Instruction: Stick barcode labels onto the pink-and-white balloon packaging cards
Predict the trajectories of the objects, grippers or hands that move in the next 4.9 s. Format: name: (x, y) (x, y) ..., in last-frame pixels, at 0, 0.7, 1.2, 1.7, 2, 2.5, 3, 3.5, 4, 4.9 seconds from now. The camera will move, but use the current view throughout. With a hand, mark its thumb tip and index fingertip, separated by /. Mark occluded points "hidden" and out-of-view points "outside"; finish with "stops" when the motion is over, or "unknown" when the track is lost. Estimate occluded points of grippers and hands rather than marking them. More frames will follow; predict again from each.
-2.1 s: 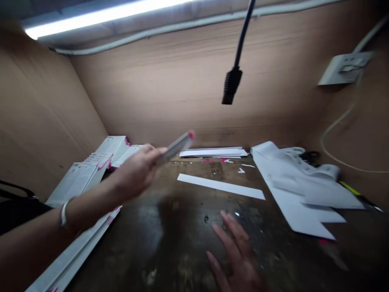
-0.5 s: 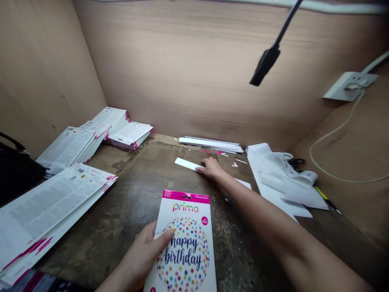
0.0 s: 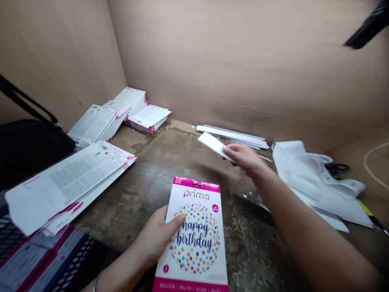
stack of pink-and-white balloon cards: (194, 237) (193, 239) (193, 241) (195, 255) (198, 252) (197, 254) (196, 251) (191, 236) (202, 239) (207, 230)
white paper strip: (228, 154) (201, 229) (199, 231) (210, 254) (210, 253) (209, 243) (207, 241) (201, 226) (203, 230) (203, 217)
left hand: (189, 216)/(188, 213) (167, 200)/(191, 206) (189, 224)/(187, 212) (189, 242)/(188, 225) (191, 240)/(192, 224) (188, 236)/(189, 223) (188, 236)/(186, 221) (190, 228)/(182, 211) (193, 231)/(189, 210) (174, 206)/(175, 209)
right hand: (221, 152)/(225, 160) (206, 227)/(217, 244) (206, 227)/(216, 235) (215, 221)/(208, 212) (214, 221)/(212, 208) (222, 235)/(238, 245) (227, 232)/(234, 229) (219, 242)/(219, 215) (224, 240)/(211, 221) (223, 231)/(215, 217)

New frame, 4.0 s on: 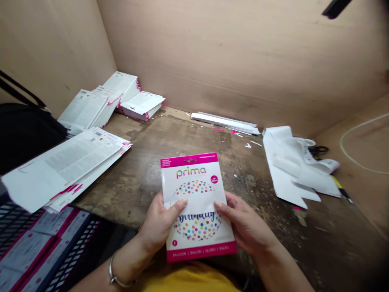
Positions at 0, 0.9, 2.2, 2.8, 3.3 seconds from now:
stack of pink-and-white balloon cards: (196, 206) (201, 202) (198, 197) stops
white paper strip: (198, 203) (198, 194) stops
left hand: (188, 199)/(184, 185) (170, 184)/(172, 187) (184, 196)/(187, 195) (183, 196)/(187, 194) (184, 199)/(186, 199)
right hand: (215, 204)/(205, 192) (215, 201)/(208, 192) (182, 228)/(182, 198) (185, 230)/(182, 197) (190, 240)/(188, 205)

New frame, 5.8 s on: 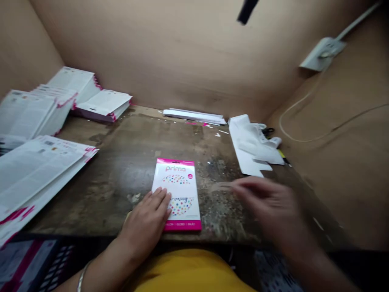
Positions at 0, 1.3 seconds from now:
piece of clear tape: (221, 187) (177, 188)
right hand: (212, 188)/(212, 191) (180, 188)/(185, 189)

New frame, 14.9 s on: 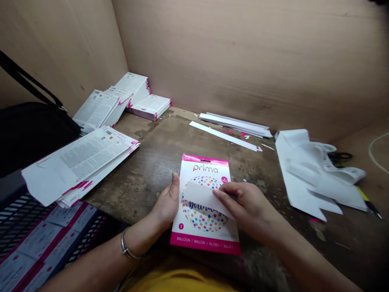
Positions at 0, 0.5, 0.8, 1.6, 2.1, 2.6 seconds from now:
stack of pink-and-white balloon cards: (205, 203) (202, 200) (202, 201) (203, 199) (209, 205) (219, 202)
white paper strip: (208, 198) (204, 201) (208, 202) (213, 197) (213, 204) (217, 197)
left hand: (178, 173)/(195, 184) (200, 190)/(194, 184) (199, 191)/(192, 185) (203, 190)/(194, 181) (204, 194)/(198, 184) (193, 185)/(208, 194)
right hand: (214, 191)/(224, 207) (206, 193)/(214, 205) (217, 194)/(227, 198) (216, 213)/(224, 188) (229, 205)/(215, 193) (237, 202)/(222, 189)

